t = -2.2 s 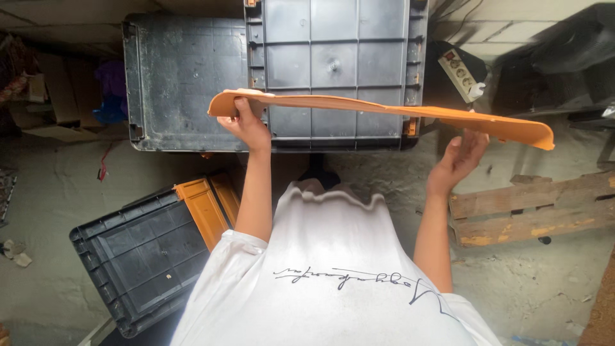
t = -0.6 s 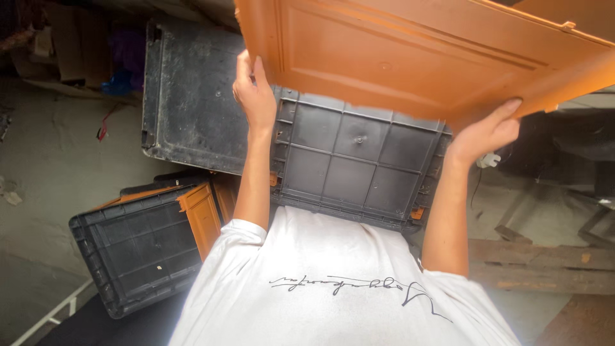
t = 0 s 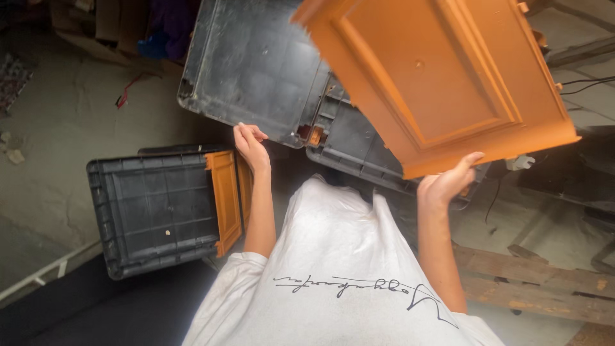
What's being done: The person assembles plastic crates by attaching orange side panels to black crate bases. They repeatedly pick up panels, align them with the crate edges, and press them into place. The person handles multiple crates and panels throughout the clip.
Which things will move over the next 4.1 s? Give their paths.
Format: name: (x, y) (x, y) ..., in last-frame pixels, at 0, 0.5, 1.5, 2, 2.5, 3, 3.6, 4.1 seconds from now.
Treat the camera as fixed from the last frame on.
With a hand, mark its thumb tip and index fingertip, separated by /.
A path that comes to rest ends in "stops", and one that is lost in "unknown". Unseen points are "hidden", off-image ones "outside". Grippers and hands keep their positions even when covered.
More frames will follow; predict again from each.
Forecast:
curved orange side panel: (425, 69) (383, 59) (292, 44) (269, 60) (292, 66) (308, 74) (351, 79) hidden
black crate lid: (259, 67) (259, 67) (232, 46) (194, 33) (232, 48) (263, 61) (326, 72) (370, 64)
left hand: (245, 123)/(253, 126) (209, 138)/(209, 138) (177, 79)/(176, 80) (177, 75)/(171, 78) (195, 77)/(185, 77) (232, 98)/(222, 92) (308, 128)/(295, 102) (346, 138)/(349, 110)
right hand: (480, 155)/(467, 135) (399, 151)/(402, 132) (276, 97)/(284, 86) (257, 115)/(271, 100) (261, 119)/(279, 106) (282, 131)/(298, 114) (357, 98)/(347, 100) (413, 67)/(402, 53)

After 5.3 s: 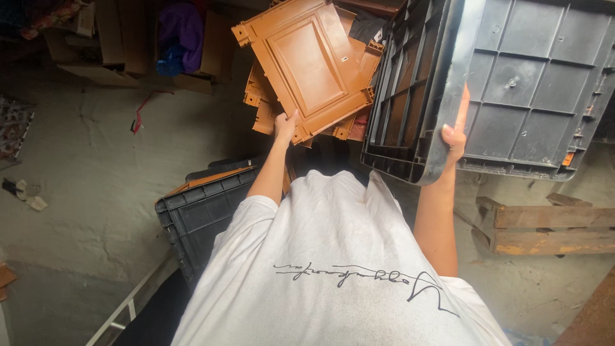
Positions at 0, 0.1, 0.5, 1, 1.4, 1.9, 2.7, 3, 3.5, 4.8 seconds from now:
curved orange side panel: hidden hidden hidden hidden (422, 30) (385, 114) (366, 86) stops
black crate lid: (421, 86) (419, 87) (405, 102) (405, 92) (375, 83) (336, 101) (296, 80) stops
orange door panel with corner posts: (306, 65) (305, 65) (308, 55) (237, 83) (227, 124) (205, 213) (241, 174) (258, 146) (388, 121) outside
left hand: (299, 109)/(296, 116) (296, 108)/(296, 109) (285, 103)/(284, 112) (250, 134)/(254, 133) (249, 174)/(254, 176) (242, 246)/(246, 243) (264, 222)/(266, 215) (272, 202)/(274, 194) (328, 175)/(341, 168) (582, 159)/(588, 148)
right hand: (447, 130)/(455, 81) (443, 133)/(457, 81) (418, 132)/(436, 87) (426, 89)/(446, 46) (367, 72)/(390, 34) (302, 104)/(311, 80) (305, 116)/(306, 110) (351, 118)/(331, 126) (471, 203)/(456, 186) outside

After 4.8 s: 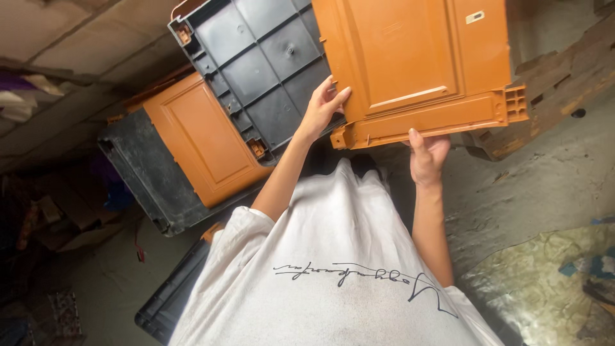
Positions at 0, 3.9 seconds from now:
orange door panel with corner posts: (413, 56) outside
right hand: (414, 130)/(421, 113) (405, 60)/(407, 55)

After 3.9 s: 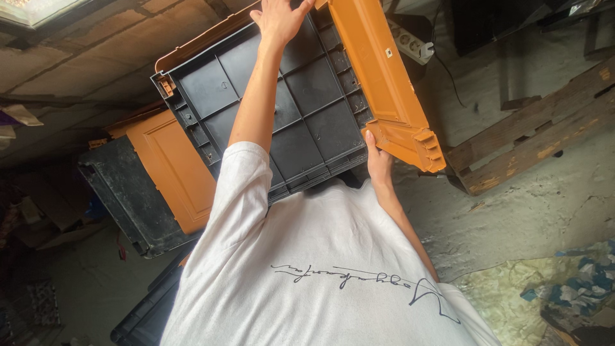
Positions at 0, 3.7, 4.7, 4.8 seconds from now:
orange door panel with corner posts: (384, 77) (401, 68) (425, 22) (425, 22)
right hand: (369, 135)/(373, 127) (375, 136)/(387, 128) (368, 167)/(380, 156) (369, 172)/(384, 155)

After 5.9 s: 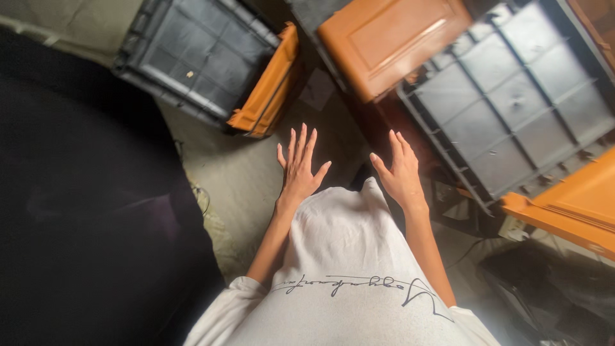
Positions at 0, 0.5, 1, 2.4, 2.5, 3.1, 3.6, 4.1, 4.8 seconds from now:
curved orange side panel: (396, 40) (396, 40) (396, 40) (368, 8) (368, 7) outside outside (329, 28) (312, 34)
left hand: (329, 163)/(313, 130) (252, 137)/(231, 108) (259, 81)/(249, 50) outside outside outside outside/(309, 2) (306, 7)/(324, 22) (292, 14)/(315, 13)
right hand: (374, 157)/(393, 131) (297, 125)/(317, 102) (297, 72)/(328, 49) (331, 21)/(334, 25) (334, 17)/(336, 18) outside (349, 19)/(353, 12) (365, 62)/(368, 55) (421, 94)/(423, 94)

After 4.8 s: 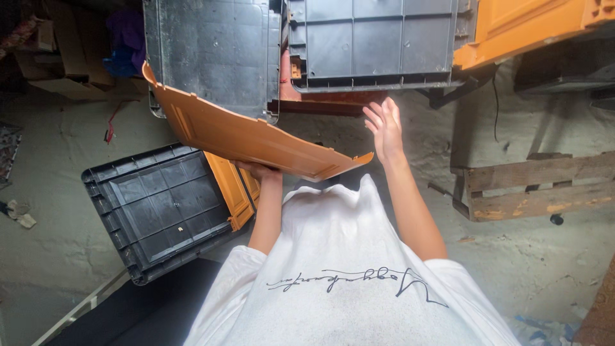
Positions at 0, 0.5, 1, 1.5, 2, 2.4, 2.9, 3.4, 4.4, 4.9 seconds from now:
curved orange side panel: (248, 137) (245, 136) (246, 121) (233, 114) (240, 97) (271, 102) (239, 119) (258, 120) (261, 120) (241, 132)
orange door panel with corner posts: (529, 27) (529, 27) outside outside outside hidden hidden hidden hidden (233, 28)
black and orange crate assembly: (375, 29) (389, 18) (378, 44) (390, 64) (389, 58) (379, 49) (364, 42) (372, 40) (380, 38) (377, 43)
left hand: (230, 164)/(241, 141) (233, 153)/(247, 133) (236, 139)/(254, 122) (267, 111)/(277, 100) (263, 85)/(274, 73) (252, 82)/(273, 82) (254, 112)/(284, 107) (266, 109)/(289, 101) (258, 117)/(284, 92) (262, 113)/(281, 95)
right hand: (388, 105)/(386, 99) (378, 98)/(383, 96) (407, 120)/(409, 106) (450, 114)/(459, 99) (449, 121)/(440, 123) (459, 88)/(453, 94) (464, 24)/(466, 24) (360, 128)/(351, 126) (420, 111)/(412, 109) (443, 94)/(441, 90)

